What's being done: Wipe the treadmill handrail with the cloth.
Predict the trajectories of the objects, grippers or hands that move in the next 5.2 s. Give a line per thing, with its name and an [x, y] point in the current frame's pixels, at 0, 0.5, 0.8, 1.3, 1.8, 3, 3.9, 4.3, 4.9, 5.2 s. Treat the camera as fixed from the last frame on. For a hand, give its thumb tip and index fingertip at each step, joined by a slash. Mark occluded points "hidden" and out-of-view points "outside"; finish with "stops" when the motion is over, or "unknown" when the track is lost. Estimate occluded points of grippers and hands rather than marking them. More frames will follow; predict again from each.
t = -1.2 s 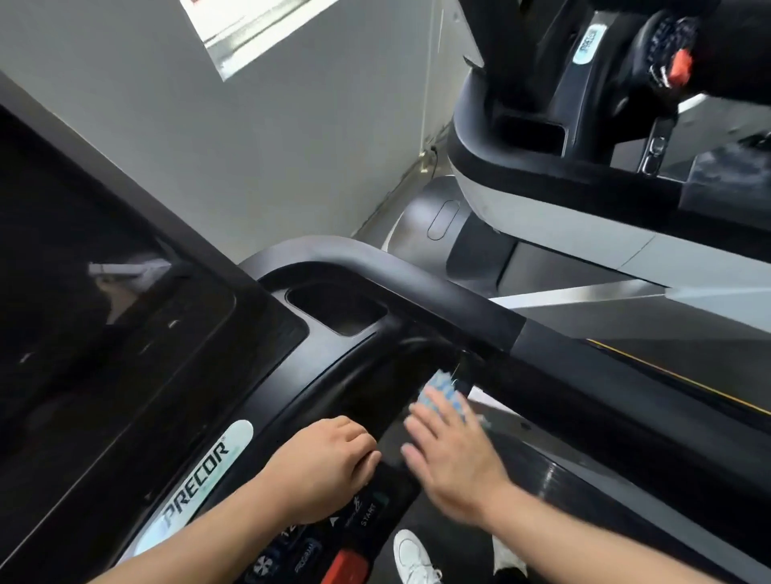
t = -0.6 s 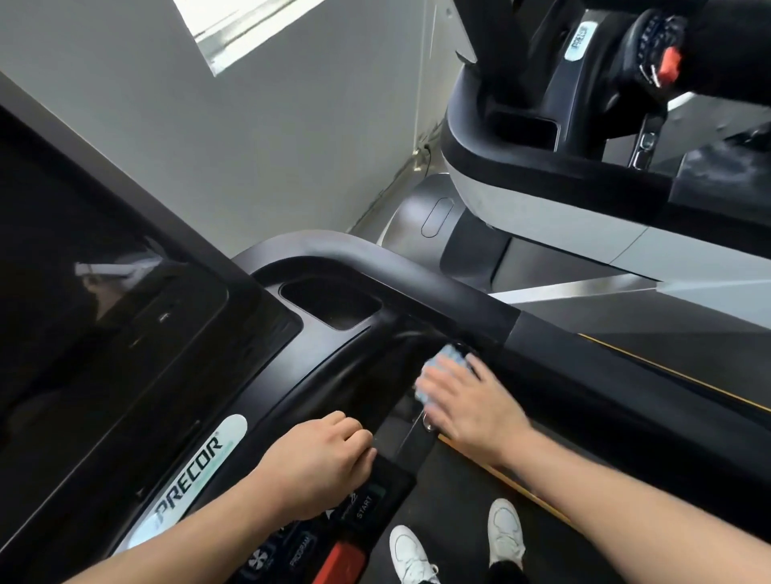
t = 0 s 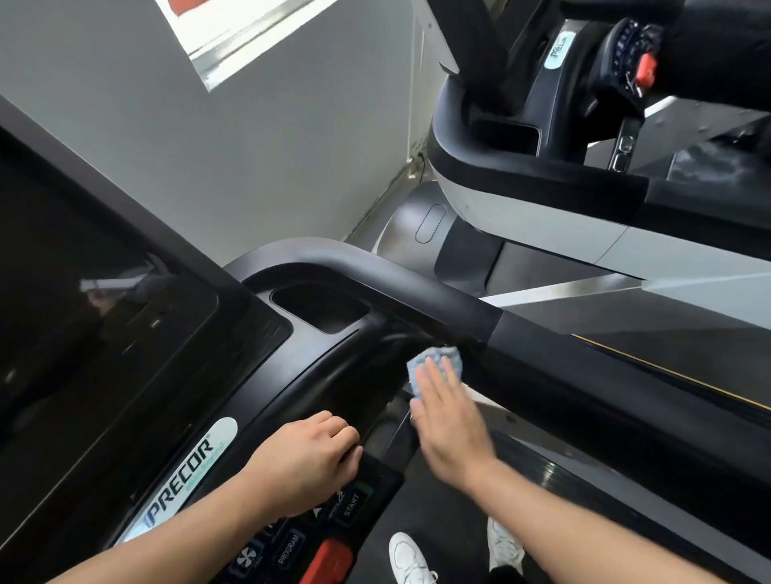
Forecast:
blue patterned cloth: [434, 367] [402, 420] [438, 327] [386, 279] [445, 315] [301, 345] [300, 372] [320, 363] [469, 365] [630, 386]
left hand: [360, 447]/[347, 449] [360, 447]/[346, 449] [360, 446]/[345, 449] [359, 445]/[341, 449] [358, 445]/[337, 451] [358, 442]/[337, 437] [307, 370]/[302, 367] [286, 356]/[285, 335] [447, 342]/[454, 288] [615, 366]/[610, 297]
right hand: [420, 402]/[426, 371] [415, 415]/[405, 400] [454, 342]/[457, 334] [374, 293]/[393, 262] [436, 337]/[457, 289] [282, 359]/[303, 316] [285, 329]/[283, 369] [341, 356]/[301, 330] [508, 397]/[494, 372] [656, 385]/[654, 359]

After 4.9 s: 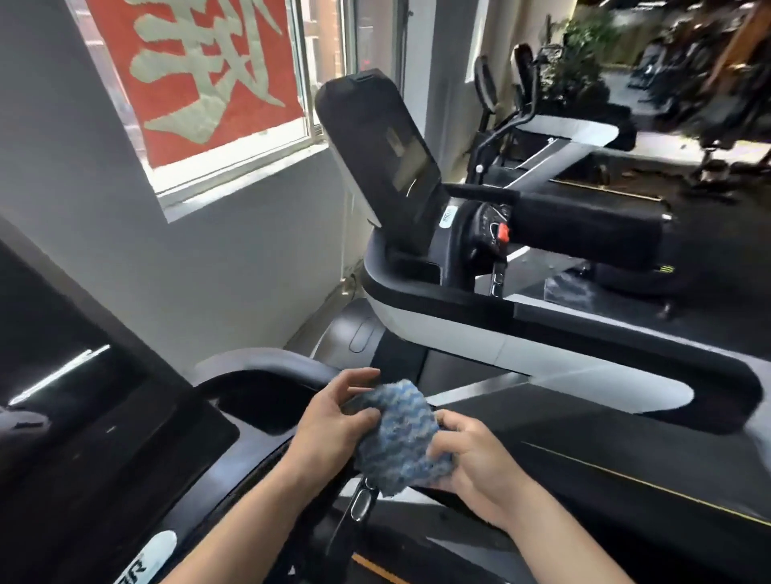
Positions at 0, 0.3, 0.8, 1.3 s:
blue patterned cloth: [398, 436] [508, 445] [530, 461] [519, 458]
left hand: [381, 419]/[384, 377] [495, 430]/[487, 382] [496, 429]/[511, 432] [506, 481]/[502, 448]
right hand: [426, 457]/[417, 442] [524, 443]/[520, 424] [545, 474]/[540, 441] [532, 477]/[532, 428]

